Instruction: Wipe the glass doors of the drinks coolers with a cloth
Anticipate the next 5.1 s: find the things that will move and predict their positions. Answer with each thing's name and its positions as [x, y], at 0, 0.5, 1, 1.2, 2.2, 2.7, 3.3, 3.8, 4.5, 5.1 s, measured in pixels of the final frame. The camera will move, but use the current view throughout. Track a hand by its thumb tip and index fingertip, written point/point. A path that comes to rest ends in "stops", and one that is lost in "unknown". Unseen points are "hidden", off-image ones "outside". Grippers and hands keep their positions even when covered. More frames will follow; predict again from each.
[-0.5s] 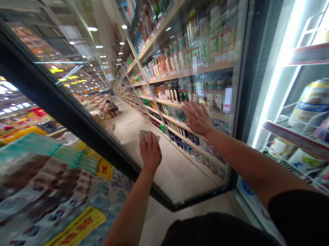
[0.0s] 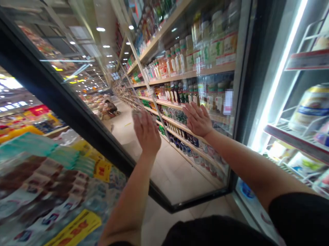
small grey-white cloth: [142, 116] [127, 119] [149, 110] [144, 125] [154, 96] [159, 90] [168, 84] [154, 107] [135, 93] [120, 98]
left hand: [155, 128]/[150, 115] [146, 127]/[134, 112] [154, 124]/[140, 106] [136, 130]/[119, 112] [130, 131]/[117, 116] [129, 130]/[116, 116] [129, 130]/[112, 117] [129, 130]/[111, 118] [130, 131]/[114, 117] unknown
right hand: [188, 120]/[182, 108] [188, 120]/[182, 108] [163, 123]/[151, 112] [148, 133]/[137, 121] [155, 108]/[147, 89] [161, 102]/[152, 81] [169, 98]/[162, 82] [157, 114]/[142, 103] [140, 110]/[126, 99] [121, 105]/[106, 93]

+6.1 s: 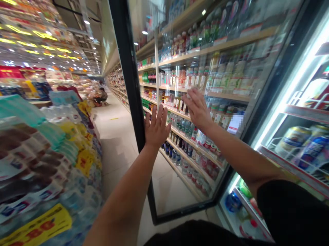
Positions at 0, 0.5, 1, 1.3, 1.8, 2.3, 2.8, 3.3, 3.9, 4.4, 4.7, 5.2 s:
small grey-white cloth: [192, 96] [217, 92] [228, 105] [221, 118] [206, 129] [194, 125] [177, 134] [185, 129] [194, 139] [207, 139] [220, 130] [226, 121]
right hand: [190, 105]/[182, 94] [211, 102]/[208, 91] [221, 112]/[222, 102] [219, 121]/[219, 112] [202, 137]/[199, 129] [191, 134]/[186, 127] [177, 144]/[168, 141] [183, 138]/[174, 133] [193, 143]/[186, 138] [206, 140]/[203, 133] [217, 132]/[219, 124] [226, 120]/[230, 111]

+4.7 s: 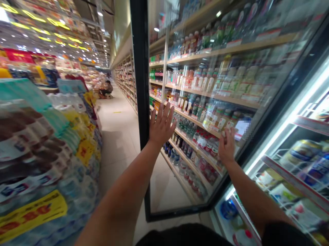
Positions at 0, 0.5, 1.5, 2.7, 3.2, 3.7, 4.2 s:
small grey-white cloth: [226, 135] [232, 126] [219, 101] [188, 77] [192, 60] [211, 78] [209, 102]
right hand: [222, 137]/[225, 128] [232, 125]/[237, 116] [216, 104]/[216, 91] [185, 85]/[177, 72] [184, 76]/[177, 66] [202, 93]/[198, 79] [206, 109]/[201, 99]

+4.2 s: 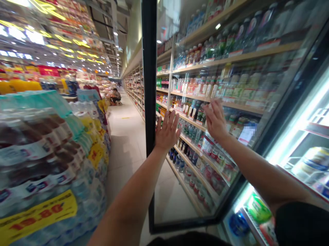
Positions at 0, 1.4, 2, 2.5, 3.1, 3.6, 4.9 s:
small grey-white cloth: [211, 109] [235, 147] [223, 134] [202, 133] [175, 159] [166, 166] [232, 150]
right hand: [209, 115]/[203, 106] [232, 146]/[238, 137] [217, 140]/[220, 130] [199, 143]/[193, 136] [179, 167]/[170, 164] [168, 171]/[161, 169] [228, 151]/[235, 142]

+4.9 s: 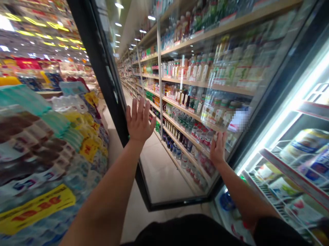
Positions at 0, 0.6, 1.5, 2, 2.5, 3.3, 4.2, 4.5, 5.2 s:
small grey-white cloth: [217, 138] [238, 138] [199, 107] [170, 104] [161, 117] [162, 161] [179, 126] [179, 103] [189, 111]
left hand: [156, 118]/[148, 102] [156, 118]/[148, 102] [157, 118]/[149, 102] [168, 126]/[163, 106] [167, 134]/[169, 124] [160, 163]/[168, 158] [178, 134]/[187, 126] [181, 120]/[188, 108] [186, 118]/[198, 110]
right hand: [214, 140]/[220, 130] [231, 138]/[240, 129] [196, 119]/[194, 106] [166, 115]/[170, 92] [202, 108]/[203, 92] stops

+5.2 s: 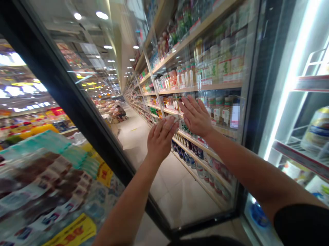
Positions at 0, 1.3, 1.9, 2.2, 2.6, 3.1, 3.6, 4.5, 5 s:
small grey-white cloth: [169, 123] [172, 90] [135, 81] [152, 108] [146, 114] [139, 127] [139, 130] [167, 123] [173, 123]
left hand: [168, 131]/[176, 120] [171, 99]/[177, 87] [148, 104]/[150, 86] [152, 120]/[160, 108] [146, 124]/[153, 112] [141, 137]/[147, 126] [145, 143]/[150, 133] [171, 132]/[163, 118] [145, 122]/[136, 106]
right hand: [185, 117]/[178, 102] [187, 117]/[179, 104] [187, 117]/[179, 104] [187, 118]/[180, 104] [187, 117]/[179, 104] [186, 117]/[178, 104] [186, 117]/[178, 104] [179, 134]/[170, 122] [175, 136]/[175, 128]

